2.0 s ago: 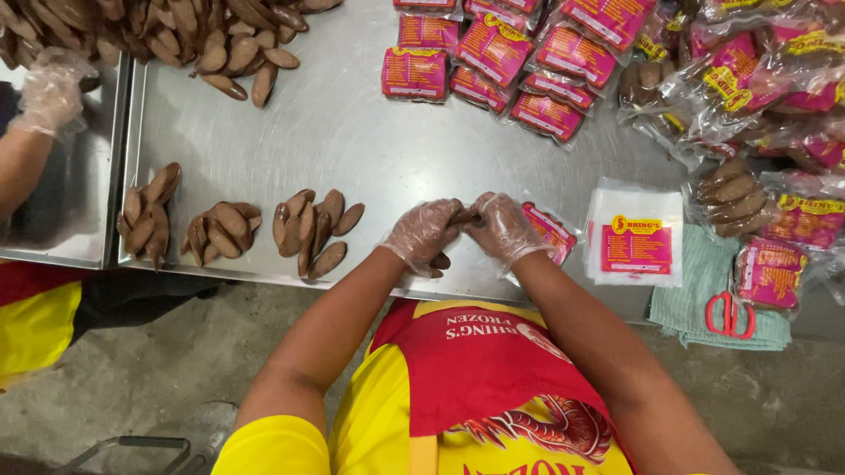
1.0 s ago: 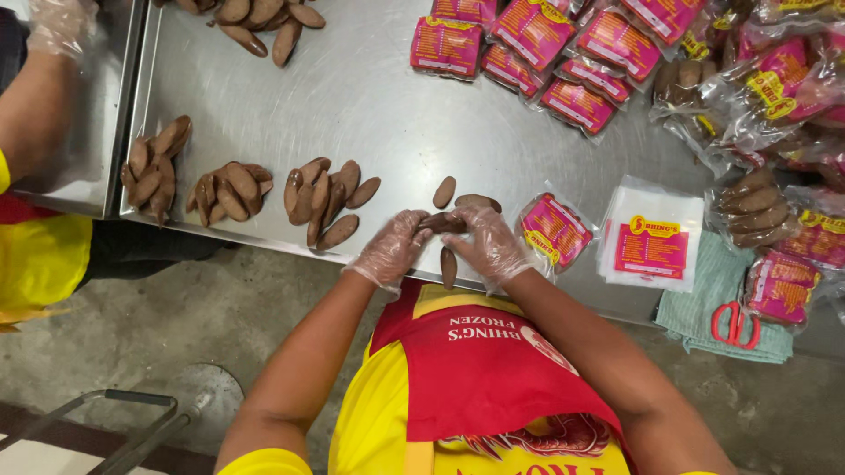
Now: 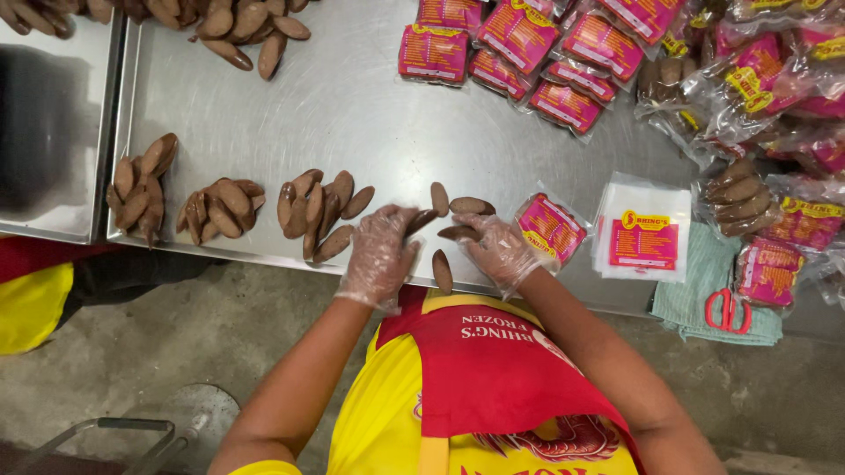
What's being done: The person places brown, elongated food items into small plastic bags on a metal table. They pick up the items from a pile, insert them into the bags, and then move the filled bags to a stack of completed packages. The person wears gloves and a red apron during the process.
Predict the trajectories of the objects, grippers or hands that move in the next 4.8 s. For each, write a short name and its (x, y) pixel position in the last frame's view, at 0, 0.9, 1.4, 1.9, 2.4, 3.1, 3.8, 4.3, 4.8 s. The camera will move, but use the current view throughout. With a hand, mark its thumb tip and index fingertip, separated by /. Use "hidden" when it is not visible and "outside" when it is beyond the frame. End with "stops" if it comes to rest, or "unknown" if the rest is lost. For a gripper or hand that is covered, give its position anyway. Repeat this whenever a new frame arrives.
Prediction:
pink and yellow labeled plastic bag: (549, 228) (533, 221) (528, 225) (536, 227) (555, 229) (538, 234) (546, 224) (533, 233) (529, 236)
brown oval sausage slice: (440, 198) (440, 198) (440, 198) (440, 198) (440, 198) (440, 198) (440, 198) (418, 210) (476, 275)
brown oval sausage slice: (419, 222) (403, 230) (395, 234) (427, 266) hidden hidden hidden hidden hidden
brown oval sausage slice: (442, 270) (442, 270) (442, 270) (442, 270) (442, 270) (503, 240) hidden hidden hidden
left hand: (424, 240)/(421, 215) (400, 229)/(403, 208) (385, 245)/(390, 228) (417, 277)/(400, 276) (525, 259)/(520, 252) (431, 262)/(434, 249) (511, 245)/(505, 236) (429, 213)/(432, 203) (476, 276)/(463, 270)
right hand: (460, 241)/(455, 218) (495, 226)/(502, 194) (520, 265)/(526, 231) (522, 261)/(525, 243) (542, 267)/(538, 248) (518, 268)/(522, 237) (526, 258)/(515, 239) (524, 273)/(551, 230) (519, 283)/(523, 260)

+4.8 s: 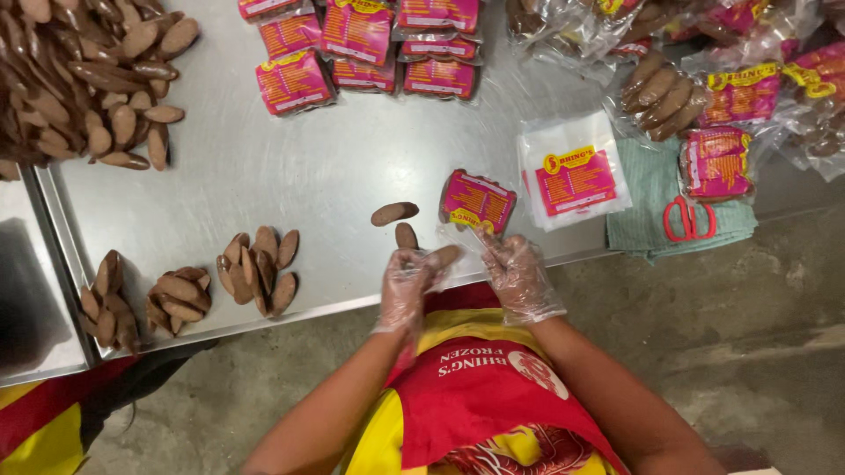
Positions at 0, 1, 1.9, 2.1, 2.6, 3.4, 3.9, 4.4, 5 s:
pink and yellow labeled plastic bag: (477, 206) (484, 207) (480, 217) (483, 221) (478, 215) (472, 220) (478, 224) (494, 242) (548, 213)
brown oval sausage slice: (393, 212) (393, 212) (393, 212) (395, 225) (451, 279) hidden hidden hidden hidden
brown oval sausage slice: (407, 239) (434, 252) hidden hidden hidden hidden hidden hidden hidden
left hand: (436, 263)/(424, 261) (429, 271)/(421, 268) (458, 258)/(465, 253) (396, 231)/(405, 217) (443, 292)/(447, 284) (443, 244)/(435, 226) (450, 241)/(465, 221) (493, 256)/(474, 252) (524, 242)/(512, 174)
right hand: (482, 255)/(478, 232) (484, 251)/(485, 225) (471, 262)/(471, 239) (482, 259)/(485, 224) (482, 261)/(476, 239) (479, 257)/(478, 221) (502, 249)/(501, 210) (514, 228)/(493, 197) (579, 185)/(538, 193)

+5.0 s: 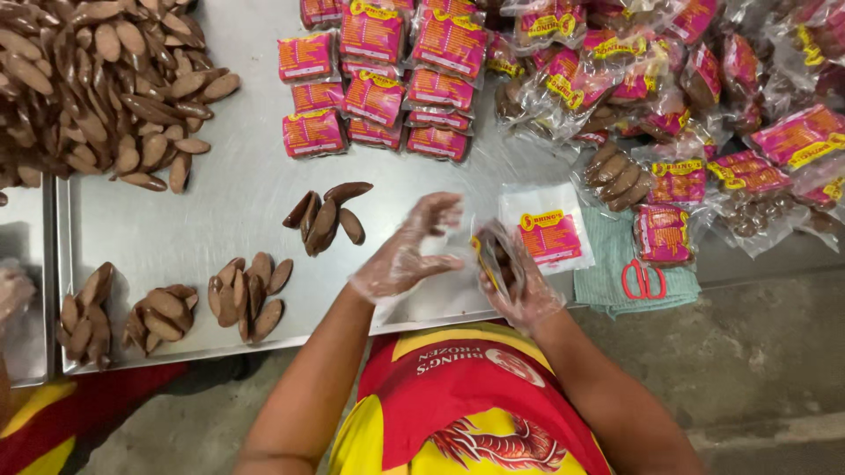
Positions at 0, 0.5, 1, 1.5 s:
pink and yellow labeled plastic bag: (495, 260) (553, 254) (525, 242) (476, 271)
left hand: (461, 267)/(454, 211) (536, 201)/(545, 225) (517, 239)/(525, 230) (463, 255)/(461, 263)
right hand: (520, 236)/(488, 243) (609, 257)/(576, 234) (542, 236)/(547, 226) (505, 262)/(495, 247)

